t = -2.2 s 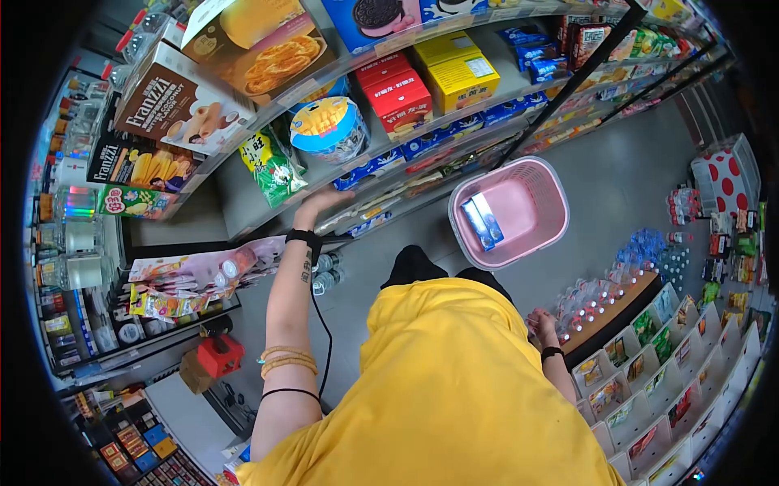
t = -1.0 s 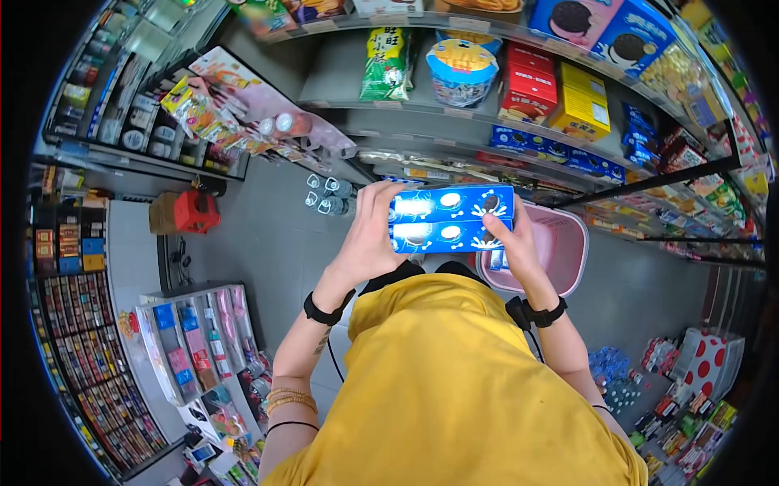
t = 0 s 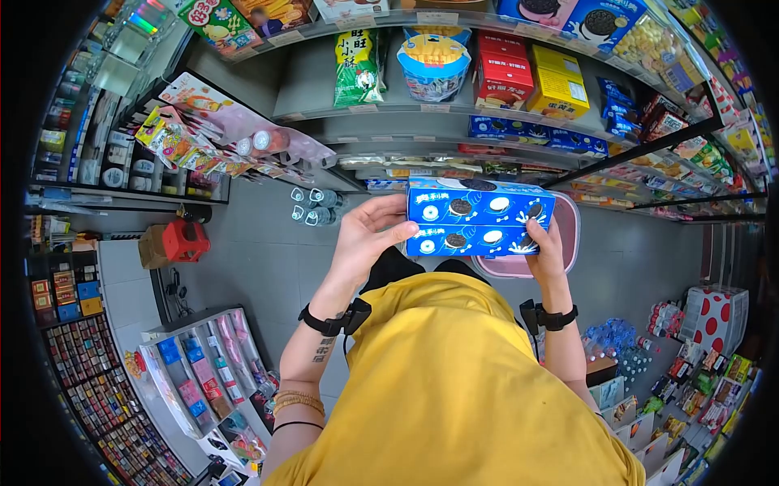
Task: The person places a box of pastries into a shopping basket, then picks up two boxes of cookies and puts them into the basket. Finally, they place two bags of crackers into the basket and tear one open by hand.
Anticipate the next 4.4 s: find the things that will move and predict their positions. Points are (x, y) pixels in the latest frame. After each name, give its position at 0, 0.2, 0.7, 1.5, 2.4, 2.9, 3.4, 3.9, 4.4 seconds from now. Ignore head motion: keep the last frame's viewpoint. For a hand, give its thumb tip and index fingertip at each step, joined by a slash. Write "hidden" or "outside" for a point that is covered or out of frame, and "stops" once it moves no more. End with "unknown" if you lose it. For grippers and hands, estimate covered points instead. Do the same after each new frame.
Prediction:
pair of blue Oreo boxes: (478, 220) (475, 222) (458, 226) (482, 289) (509, 225) (500, 225) (498, 224) (497, 230) (497, 230)
left hand: (414, 228)/(407, 200) (411, 226)/(405, 202) (395, 221)/(393, 206) (429, 296)/(425, 287) (390, 393)/(390, 392) (374, 395)/(379, 390) (370, 380)/(370, 385) (375, 372)/(381, 377) (378, 371)/(383, 376)
right hand: (531, 220)/(525, 200) (526, 222)/(520, 203) (513, 227)/(507, 206) (520, 290)/(514, 285) (518, 236)/(517, 241) (506, 242)/(504, 243) (498, 230)/(498, 231) (503, 148)/(520, 126) (510, 139)/(534, 112)

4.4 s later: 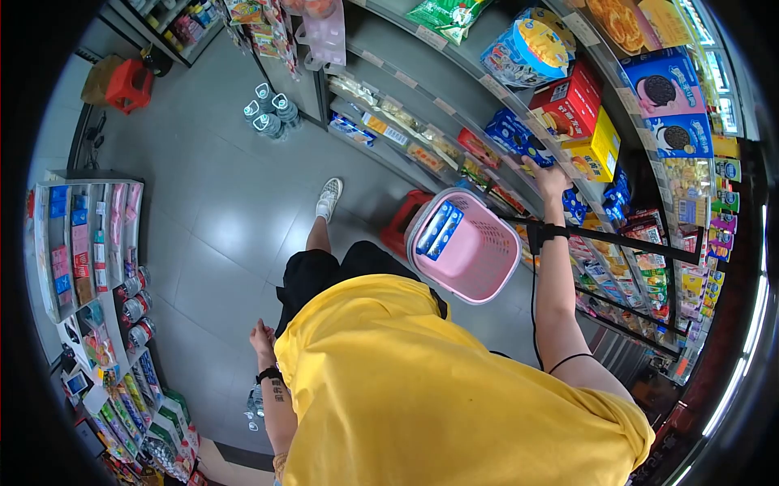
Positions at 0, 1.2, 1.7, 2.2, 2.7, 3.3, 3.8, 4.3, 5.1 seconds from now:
blue Oreo box: hidden (479, 251) (464, 246) (447, 238) stops
blue Oreo box with green filling picture: (514, 136) (514, 136) (514, 136) (514, 136) (514, 136) (514, 136) (514, 136) (508, 136) (478, 252)
left hand: (259, 318)/(263, 326) (267, 301)/(263, 298) (261, 305)/(261, 304) (256, 325)/(256, 322) (267, 318)/(267, 315) (277, 311)/(278, 309) (274, 305)/(275, 304) (267, 295)/(268, 295) (278, 281)/(278, 281)
right hand: (522, 159)/(554, 153) (488, 267)/(492, 263) (466, 254)/(462, 257) (442, 252)/(441, 250) (456, 238)/(462, 235) (533, 176)/(553, 150) (531, 176)/(539, 164) (524, 169)/(544, 147) (477, 269)/(478, 271)

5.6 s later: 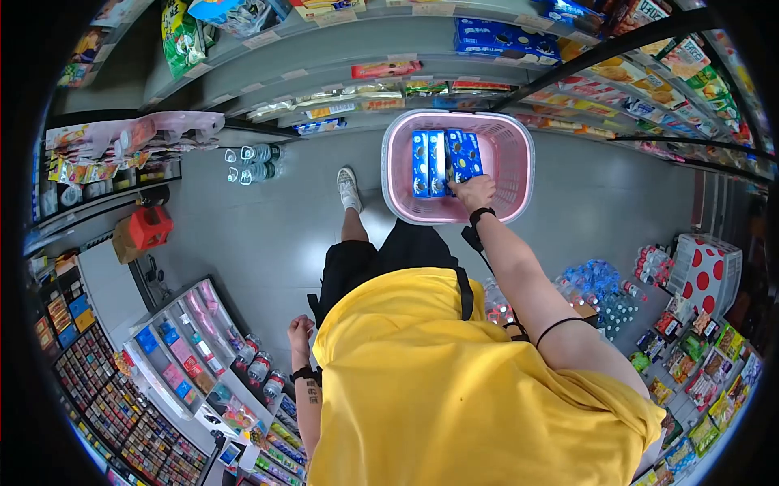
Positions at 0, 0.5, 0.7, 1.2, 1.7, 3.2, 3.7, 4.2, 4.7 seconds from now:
left hand: (303, 317)/(305, 315) (306, 328)/(308, 326) (305, 326)/(308, 324) (302, 329)/(304, 328) (303, 329)/(304, 328) (299, 303)/(300, 301) (341, 337)/(337, 331) (341, 326)/(345, 325) (405, 344)/(409, 344)
right hand: (451, 186)/(486, 181) (453, 192)/(478, 177) (460, 190)/(478, 175) (461, 189)/(462, 180) (464, 188)/(467, 181) unknown

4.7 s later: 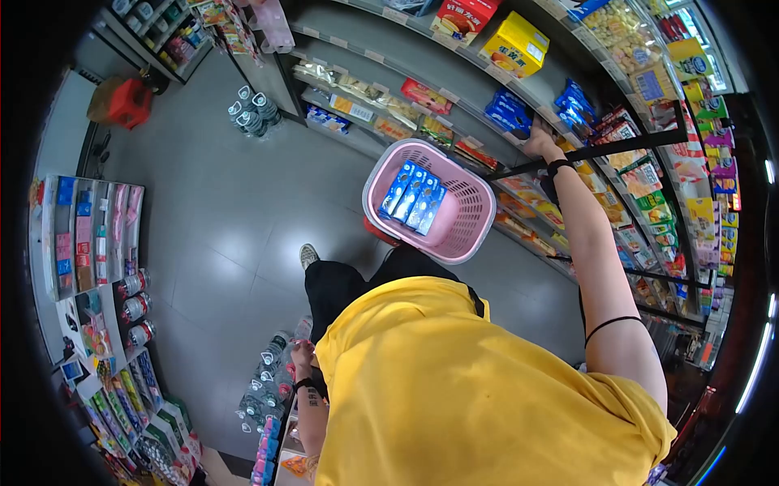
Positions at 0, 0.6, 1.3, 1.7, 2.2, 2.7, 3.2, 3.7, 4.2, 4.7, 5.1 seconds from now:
blue cheese flavor Oreo box: (514, 111) (502, 99) (478, 123) (280, 197) (213, 232) (205, 207) (231, 176) (246, 173) (251, 189) (255, 194) (255, 198)
blue cheese flavor Oreo box: (505, 122) (485, 126) (458, 133) (286, 242) (222, 276) (216, 261) (238, 239) (251, 239) (259, 250) (263, 253) (265, 257)
left hand: (304, 339)/(308, 341) (306, 344)/(311, 347) (273, 296)/(276, 295) (224, 219)/(234, 183) (188, 232)/(213, 212) (159, 210)/(183, 187) (148, 193)/(193, 166) (158, 214)/(194, 173) (166, 219)/(194, 187) (163, 220)/(195, 197) (170, 226)/(199, 205)
right hand: (510, 138)/(537, 111) (509, 118)/(511, 118) (474, 159)/(502, 123) (332, 269)/(317, 182) (260, 305)/(232, 226) (256, 251)/(303, 171) (322, 189)/(343, 141) (352, 186)/(367, 138) (360, 199)/(370, 150) (363, 195)/(368, 152) (360, 203)/(367, 159)

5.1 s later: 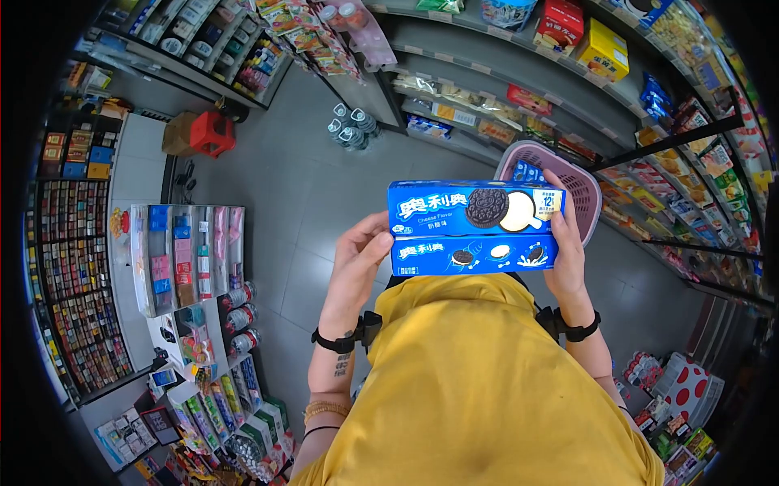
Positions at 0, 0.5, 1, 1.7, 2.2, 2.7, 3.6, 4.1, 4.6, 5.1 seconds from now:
blue cheese flavor Oreo box: (476, 208) (477, 214) (469, 212) (459, 223) (464, 259) (497, 172) (493, 182) (472, 208) (466, 247) (498, 265)
blue cheese flavor Oreo box: (473, 255) (474, 260) (468, 258) (461, 267) (460, 258) (460, 248) (466, 244) (457, 255) (381, 266) (415, 286)
left hand: (386, 236)/(401, 216) (392, 242)/(399, 213) (389, 236)/(394, 216) (387, 257)/(376, 206) (391, 285)/(364, 232) (390, 290)/(352, 212) (402, 273)/(383, 201) (414, 245)/(382, 187) (435, 284)/(399, 222) (456, 307)/(428, 237)
right hand: (560, 208)/(547, 173) (558, 213)/(545, 180) (546, 234)/(541, 180) (525, 267)/(542, 182) (529, 287)/(564, 217) (589, 225)/(583, 166) (573, 215)/(572, 170) (550, 237)/(556, 180) (505, 272)/(518, 216) (491, 263)/(503, 228)

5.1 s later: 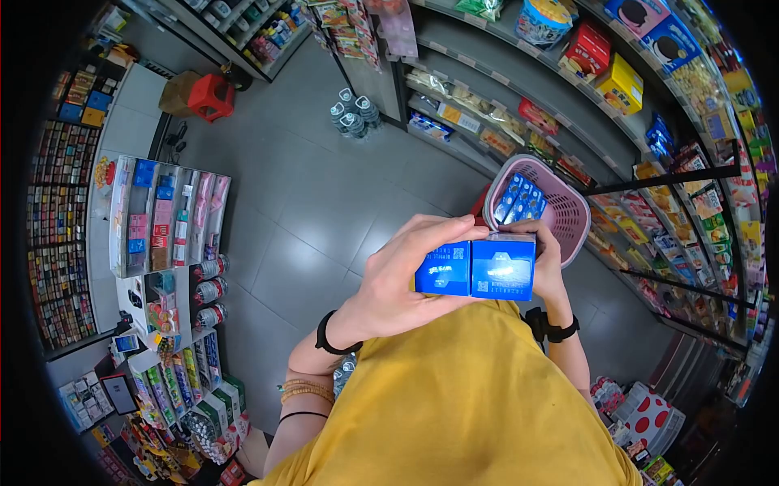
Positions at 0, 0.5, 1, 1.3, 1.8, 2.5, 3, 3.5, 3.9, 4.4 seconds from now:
blue cheese flavor Oreo box: (503, 265) (505, 275) (508, 269) (510, 266) (520, 211) (493, 272) (503, 257) (505, 260) (509, 266) (508, 276)
blue cheese flavor Oreo box: (443, 269) (449, 275) (452, 264) (455, 257) (459, 243) (471, 253) (462, 251) (466, 255) (467, 265) (471, 280)
left hand: (476, 296)/(471, 219) (482, 302)/(483, 227) (486, 293)/(483, 212) (489, 286)/(485, 207) (489, 285)/(479, 185) (494, 289)/(510, 204) (492, 279)/(501, 200) (495, 284)/(497, 198) (495, 297)/(485, 205) (492, 306)/(491, 226)
right hand: (497, 262)/(512, 230) (495, 262)/(507, 231) (494, 255)/(506, 226) (508, 248)/(526, 209) (555, 196)/(532, 192) (501, 220)/(496, 230) (533, 246)/(499, 196) (485, 257)/(487, 220) (482, 259)/(488, 228) (481, 267)/(491, 238)

